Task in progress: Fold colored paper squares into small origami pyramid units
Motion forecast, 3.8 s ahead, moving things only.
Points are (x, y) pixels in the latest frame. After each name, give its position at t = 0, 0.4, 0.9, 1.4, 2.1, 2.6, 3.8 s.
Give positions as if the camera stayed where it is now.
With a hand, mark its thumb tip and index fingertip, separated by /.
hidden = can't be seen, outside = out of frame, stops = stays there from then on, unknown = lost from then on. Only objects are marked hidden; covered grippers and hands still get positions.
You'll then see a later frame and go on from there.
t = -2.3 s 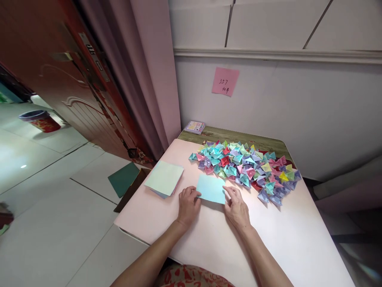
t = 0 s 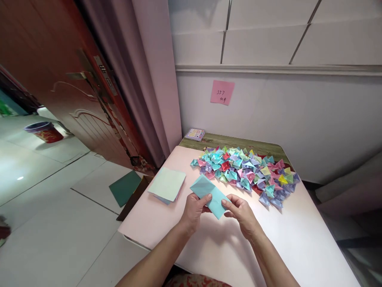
light blue paper square: (210, 195) (214, 195) (218, 193) (219, 195) (224, 202) (229, 197) (225, 200)
left hand: (214, 195)/(214, 195) (217, 195)/(217, 196) (223, 198)/(225, 201) (231, 208)/(230, 207) (219, 193)/(221, 199) (225, 197)/(226, 201) (222, 196)/(223, 201)
right hand: (223, 200)/(225, 206) (221, 199)/(223, 204) (233, 205)/(232, 202) (230, 201)/(234, 193) (233, 203)/(233, 210) (236, 201)/(237, 209) (238, 211)/(237, 192)

